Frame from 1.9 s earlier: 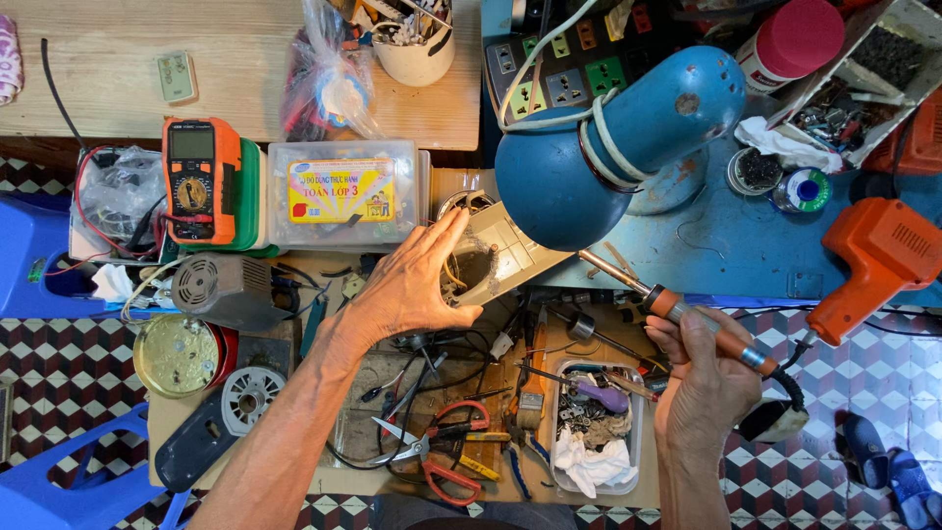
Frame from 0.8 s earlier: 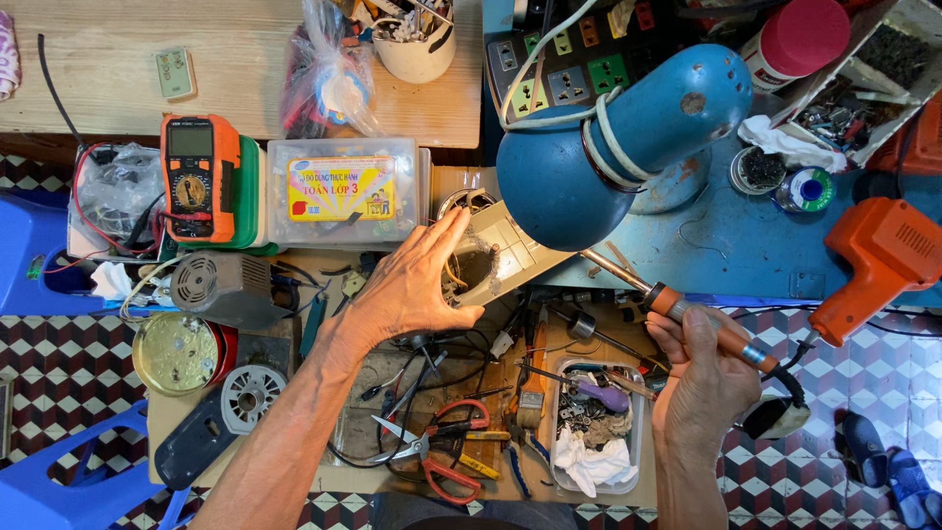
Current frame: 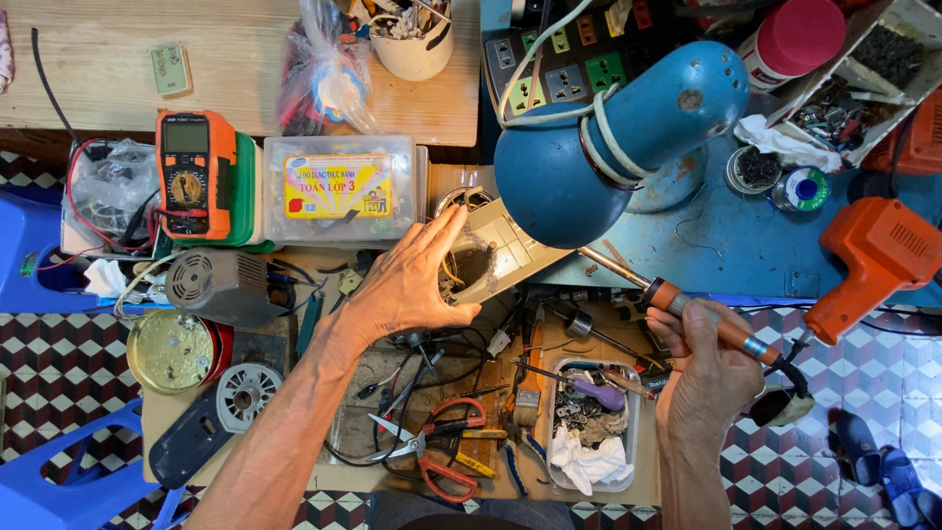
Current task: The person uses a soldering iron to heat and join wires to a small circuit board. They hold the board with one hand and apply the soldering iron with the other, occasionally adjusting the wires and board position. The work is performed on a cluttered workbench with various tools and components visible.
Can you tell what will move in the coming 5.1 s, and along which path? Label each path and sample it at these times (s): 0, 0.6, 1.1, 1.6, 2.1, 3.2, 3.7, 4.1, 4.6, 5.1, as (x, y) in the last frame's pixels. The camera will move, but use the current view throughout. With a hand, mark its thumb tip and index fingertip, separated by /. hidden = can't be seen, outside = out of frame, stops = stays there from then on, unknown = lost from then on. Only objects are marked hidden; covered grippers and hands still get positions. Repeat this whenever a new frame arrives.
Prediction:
soldering iron with orange and grey handle: (677, 302) (675, 300) (673, 304) (676, 297) (696, 314) (667, 287) (655, 286) (665, 302) (681, 307) (664, 270)
right hand: (694, 306)/(696, 302) (695, 305)/(697, 301) (691, 307)/(693, 303) (696, 301)/(696, 298) (718, 316)/(718, 312) (676, 309)/(694, 287) (667, 305)/(685, 284) (673, 321)/(693, 300) (688, 326)/(710, 305) (680, 286)/(695, 258)

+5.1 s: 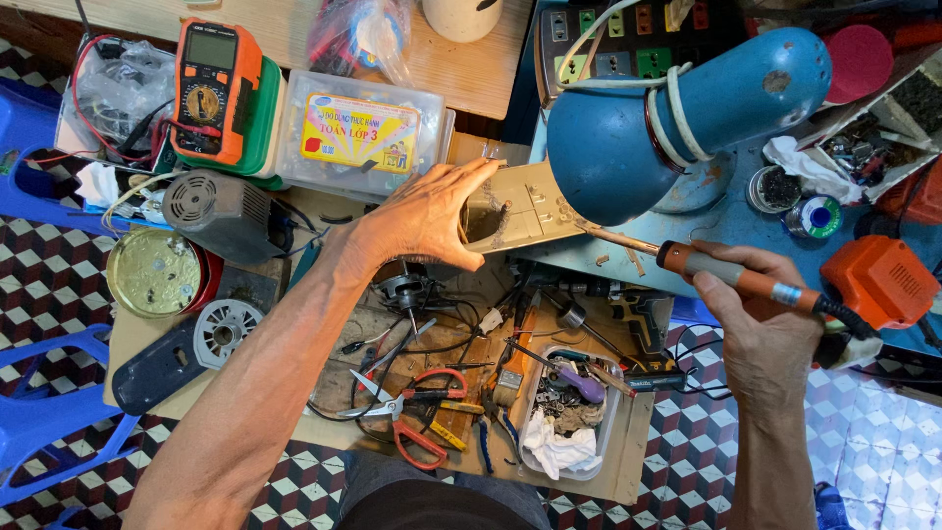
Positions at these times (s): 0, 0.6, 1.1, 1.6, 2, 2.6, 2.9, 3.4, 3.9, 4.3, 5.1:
soldering iron with orange and grey handle: (690, 262) (703, 249) (695, 249) (672, 308) (647, 309) (633, 305) (673, 318) (643, 310) (677, 362) (656, 381) (629, 352)
beige plastic housing with circuit board and wires: (525, 206) (526, 207) (529, 211) (538, 234) (537, 239) (534, 236) (526, 241) (522, 240) (525, 239) (531, 248) (523, 223)
left hand: (475, 267)/(491, 160) (479, 271)/(491, 158) (483, 277)/(491, 161) (514, 307)/(496, 191) (520, 311)/(493, 198) (522, 310)/(492, 194) (476, 208)/(448, 189) (419, 239)/(464, 311) (477, 217)/(473, 193) (505, 213)/(496, 226) (488, 218)/(484, 227)
right hand: (705, 279)/(724, 255) (719, 267)/(740, 243) (712, 265)/(731, 239) (676, 327)/(701, 316) (643, 324)/(666, 316) (631, 321)/(653, 308) (662, 336)/(691, 330) (633, 327)/(661, 315) (688, 380)/(705, 374) (672, 407)/(679, 396) (637, 380)/(655, 369)

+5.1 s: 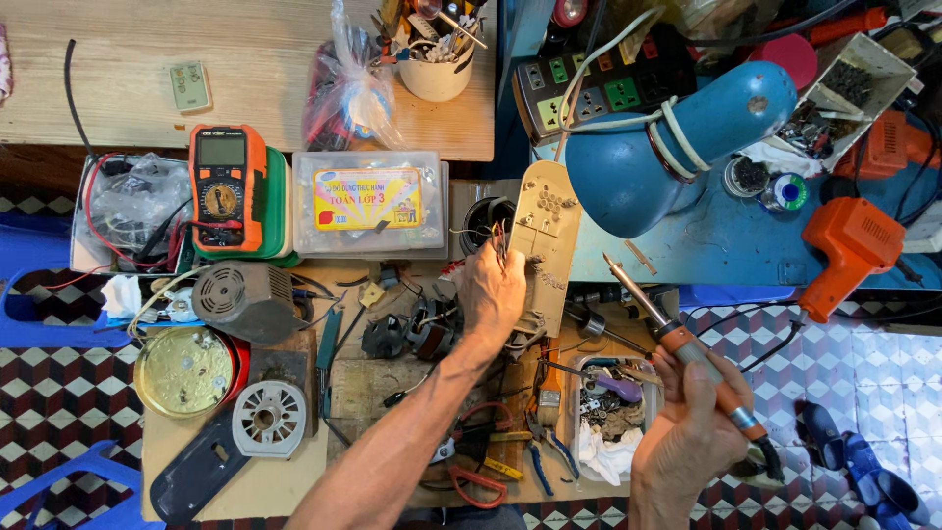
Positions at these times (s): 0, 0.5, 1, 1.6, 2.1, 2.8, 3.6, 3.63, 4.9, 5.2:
soldering iron with orange and grey handle: (680, 343) (644, 307) (637, 297) (640, 303) (639, 303) (639, 302) (639, 303) (640, 304) (647, 296) (658, 293)
beige plastic housing with circuit board and wires: (543, 250) (561, 262) stops
left hand: (514, 252)/(509, 261) (550, 277)/(528, 251) (547, 278)/(529, 251) (548, 270)/(536, 247) (549, 270)/(538, 248) (549, 271)/(539, 249) (548, 270)/(540, 253) stops
right hand: (696, 365)/(706, 353) (652, 329)/(663, 316) (636, 322)/(654, 307) (641, 326)/(656, 310) (640, 327)/(653, 311) (641, 325)/(654, 309) (640, 327)/(654, 312) (639, 327)/(654, 311) (660, 313)/(663, 298) (673, 308)/(674, 296)

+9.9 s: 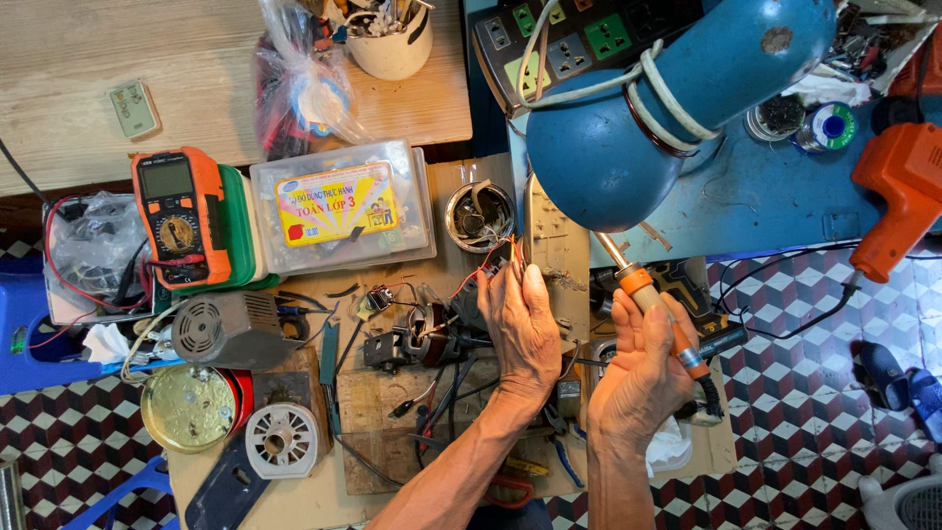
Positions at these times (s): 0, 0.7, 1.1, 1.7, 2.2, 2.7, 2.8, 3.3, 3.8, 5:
soldering iron with orange and grey handle: (642, 291) (630, 285) (653, 308) (697, 301) (688, 283) (687, 269) (689, 264) (693, 261) (692, 255) (673, 316)
beige plastic housing with circuit board and wires: (559, 261) (561, 260) (561, 260) (556, 269) (537, 253) (538, 250) (538, 250) (537, 249) (537, 248) (564, 266)
left hand: (535, 273)/(531, 259) (534, 274)/(528, 254) (545, 272)/(521, 237) (522, 250)/(518, 219) (502, 215)/(506, 199) (499, 217)/(506, 201) (501, 216)/(507, 198) (500, 215)/(507, 205) (501, 215)/(505, 203) (535, 253)/(523, 221)
right hand: (655, 315)/(661, 298) (646, 307)/(649, 295) (667, 332)/(673, 316) (720, 319)/(725, 308) (708, 302)/(713, 291) (709, 284)/(719, 274) (710, 277)/(720, 267) (714, 275)/(728, 266) (713, 264)/(727, 254) (705, 339)/(694, 323)

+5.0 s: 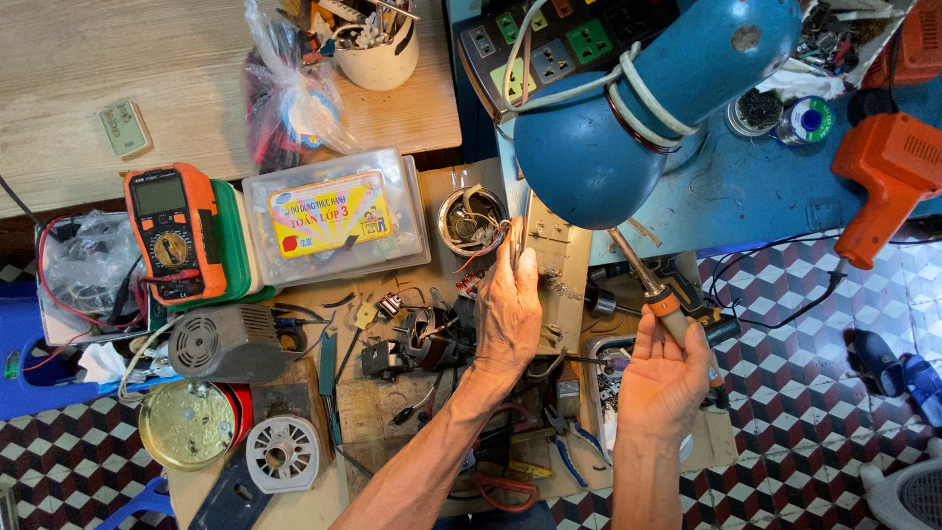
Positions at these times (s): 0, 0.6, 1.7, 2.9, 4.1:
soldering iron with orange and grey handle: (665, 309) (655, 299) (674, 317) (667, 304) (712, 276)
beige plastic housing with circuit board and wires: (556, 265) (559, 265) (559, 268) (560, 271) (479, 234)
left hand: (528, 253)/(515, 223) (529, 254)/(518, 223) (525, 246)/(516, 217) (529, 244)/(519, 215) (451, 201)/(463, 189)
right hand: (697, 330)/(686, 315) (682, 318)/(673, 304) (698, 342)/(696, 324) (688, 328)/(685, 311) (739, 290)/(735, 275)

